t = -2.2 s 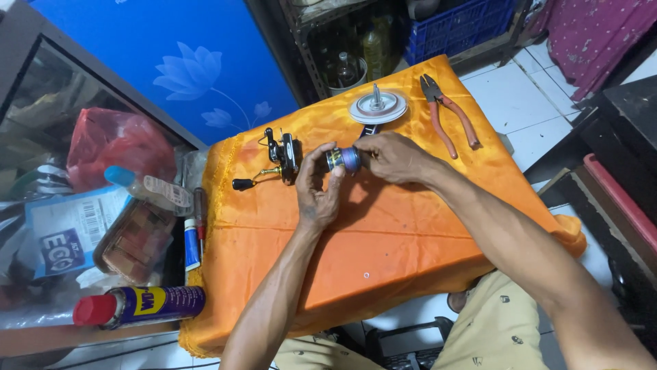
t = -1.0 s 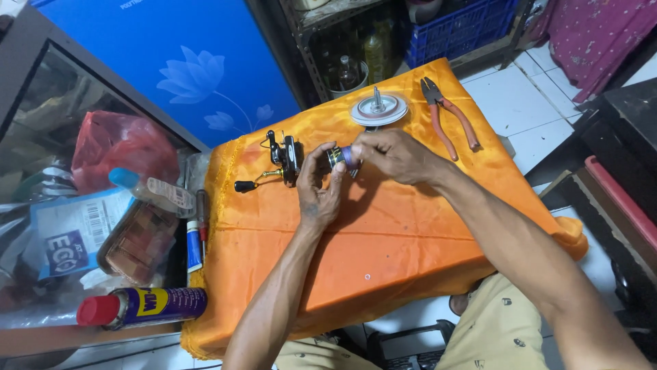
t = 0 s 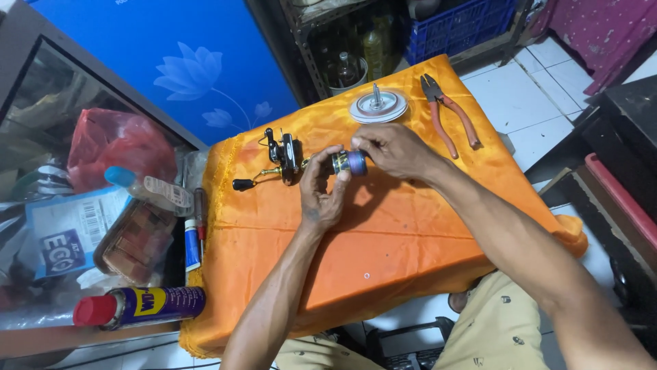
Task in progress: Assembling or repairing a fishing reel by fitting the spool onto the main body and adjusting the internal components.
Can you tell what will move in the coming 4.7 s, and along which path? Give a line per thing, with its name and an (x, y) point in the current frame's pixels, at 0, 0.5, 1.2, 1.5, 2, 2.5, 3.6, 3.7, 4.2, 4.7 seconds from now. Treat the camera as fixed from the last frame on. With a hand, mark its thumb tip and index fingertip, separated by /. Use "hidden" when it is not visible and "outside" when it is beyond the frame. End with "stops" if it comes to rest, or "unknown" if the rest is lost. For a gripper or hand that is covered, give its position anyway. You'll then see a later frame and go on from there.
fishing reel spool with purple line: (349, 162) (348, 162) (344, 157) (348, 162) (343, 157) (333, 153) (337, 152) (339, 153) (343, 157) (346, 158)
left hand: (345, 170)/(336, 146) (343, 167)/(336, 143) (341, 162)/(333, 141) (344, 169)/(337, 146) (338, 161)/(329, 139) (328, 158)/(319, 138) (333, 157)/(324, 135) (336, 158)/(327, 136) (338, 163)/(330, 140) (340, 161)/(333, 140)
right hand: (355, 141)/(360, 152) (354, 137)/(358, 153) (353, 152)/(355, 165) (358, 152)/(359, 155) (351, 144)/(353, 159) (351, 174)/(362, 177) (352, 160)/(361, 170) (355, 147)/(359, 158) (358, 161)/(369, 161) (356, 133)/(360, 146)

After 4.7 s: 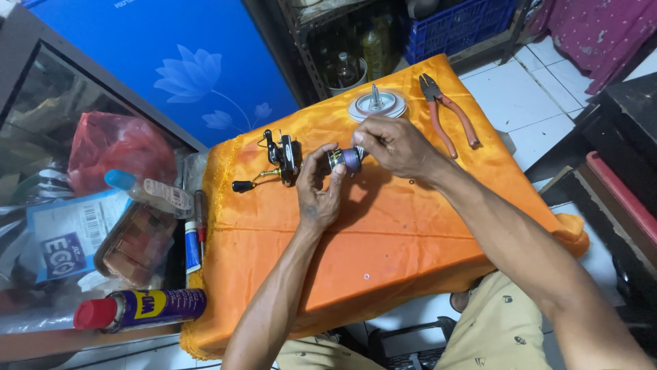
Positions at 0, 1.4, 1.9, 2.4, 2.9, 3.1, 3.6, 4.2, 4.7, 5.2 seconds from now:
fishing reel spool with purple line: (345, 160) (337, 156) (337, 156) (346, 161) (332, 153) (334, 153) (339, 156) (341, 159) (332, 154) (337, 158)
left hand: (339, 163)/(331, 142) (336, 161)/(326, 140) (331, 162)/(323, 140) (341, 166)/(334, 143) (327, 158)/(318, 137) (330, 159)/(320, 137) (335, 160)/(326, 139) (335, 163)/(326, 141) (328, 158)/(320, 138) (330, 164)/(322, 141)
right hand: (354, 135)/(358, 148) (352, 160)/(357, 169) (358, 176)/(379, 178) (355, 128)/(357, 142) (355, 175)/(371, 175) (350, 168)/(368, 170) (353, 140)/(358, 147) (356, 149)/(357, 151) (347, 154)/(356, 165) (352, 169)/(357, 170)

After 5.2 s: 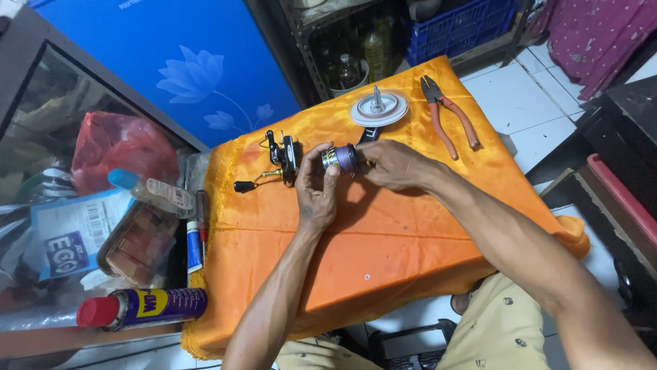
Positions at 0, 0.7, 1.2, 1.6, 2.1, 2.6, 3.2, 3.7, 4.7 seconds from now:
left hand: (333, 165)/(324, 142) (350, 170)/(339, 140) (335, 162)/(321, 137) (348, 171)/(338, 142) (334, 167)/(324, 140) (349, 172)/(339, 144) (334, 163)/(322, 139) (349, 174)/(337, 146) (346, 173)/(335, 145)
right hand: (355, 170)/(359, 171) (352, 136)/(349, 142) (352, 175)/(366, 181) (357, 138)/(356, 146) (371, 171)/(378, 173) (358, 135)/(352, 145) (353, 185)/(358, 189) (353, 134)/(350, 141) (356, 138)/(350, 145)

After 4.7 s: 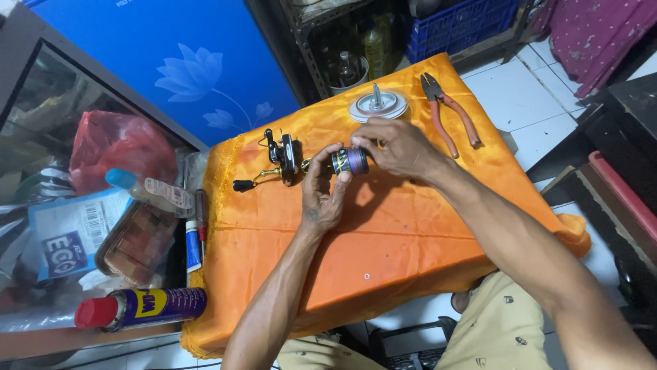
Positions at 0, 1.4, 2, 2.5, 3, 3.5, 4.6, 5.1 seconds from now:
fishing reel spool with purple line: (349, 161) (350, 159) (337, 150) (336, 159) (345, 158) (334, 153) (335, 157) (345, 161)
left hand: (346, 171)/(335, 144) (344, 164)/(338, 139) (331, 158)/(321, 134) (331, 166)/(323, 142) (341, 163)/(336, 138) (327, 161)/(319, 135) (328, 164)/(321, 139) (340, 163)/(333, 140)
right hand: (356, 137)/(350, 143) (348, 141)/(346, 149) (350, 184)/(352, 185) (347, 169)/(358, 173) (352, 145)/(360, 158) (356, 172)/(364, 176) (351, 163)/(354, 167) (348, 145)/(344, 149)

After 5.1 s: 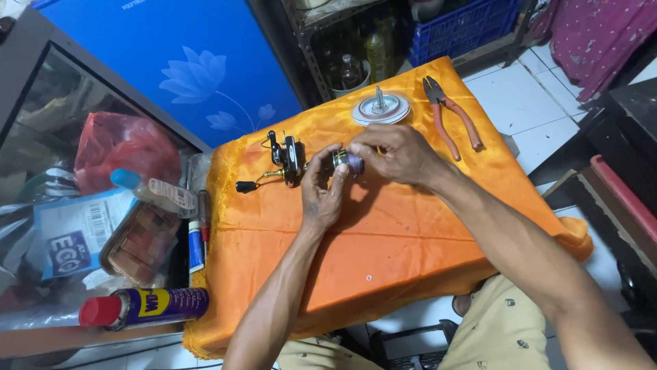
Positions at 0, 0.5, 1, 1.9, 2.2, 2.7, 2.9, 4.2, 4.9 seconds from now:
fishing reel spool with purple line: (348, 162) (336, 155) (349, 164) (346, 164) (336, 155) (346, 164) (339, 158) (348, 165) (347, 164)
left hand: (343, 164)/(336, 141) (327, 160)/(320, 138) (343, 169)/(337, 146) (338, 166)/(333, 145) (330, 159)/(321, 138) (339, 168)/(334, 145) (331, 163)/(325, 141) (342, 169)/(336, 145) (341, 165)/(336, 143)
right hand: (351, 146)/(347, 151) (354, 174)/(360, 175) (354, 143)/(353, 149) (354, 150)/(356, 156) (345, 181)/(363, 188) (352, 145)/(352, 150) (355, 175)/(362, 173) (351, 141)/(351, 148) (353, 139)/(353, 148)

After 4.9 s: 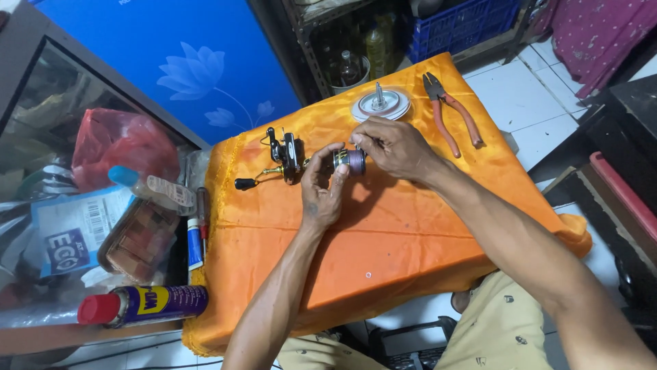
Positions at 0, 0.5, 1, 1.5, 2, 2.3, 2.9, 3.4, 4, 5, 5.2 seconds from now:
fishing reel spool with purple line: (349, 161) (335, 152) (343, 158) (343, 156) (338, 153) (350, 161) (342, 158) (333, 152) (339, 157) (343, 153) (352, 164)
left hand: (343, 163)/(338, 140) (328, 155)/(320, 136) (336, 161)/(329, 138) (336, 158)/(329, 137) (332, 157)/(324, 135) (346, 163)/(338, 140) (343, 160)/(335, 138) (327, 156)/(319, 135) (331, 161)/(323, 139) (339, 158)/(330, 138) (343, 164)/(342, 143)
right hand: (354, 136)/(354, 146) (352, 170)/(353, 177) (355, 151)/(357, 154) (350, 142)/(347, 151) (357, 174)/(366, 181) (357, 134)/(357, 147) (354, 158)/(363, 167) (353, 177)/(361, 178) (352, 165)/(362, 167) (347, 169)/(364, 183) (356, 132)/(356, 141)

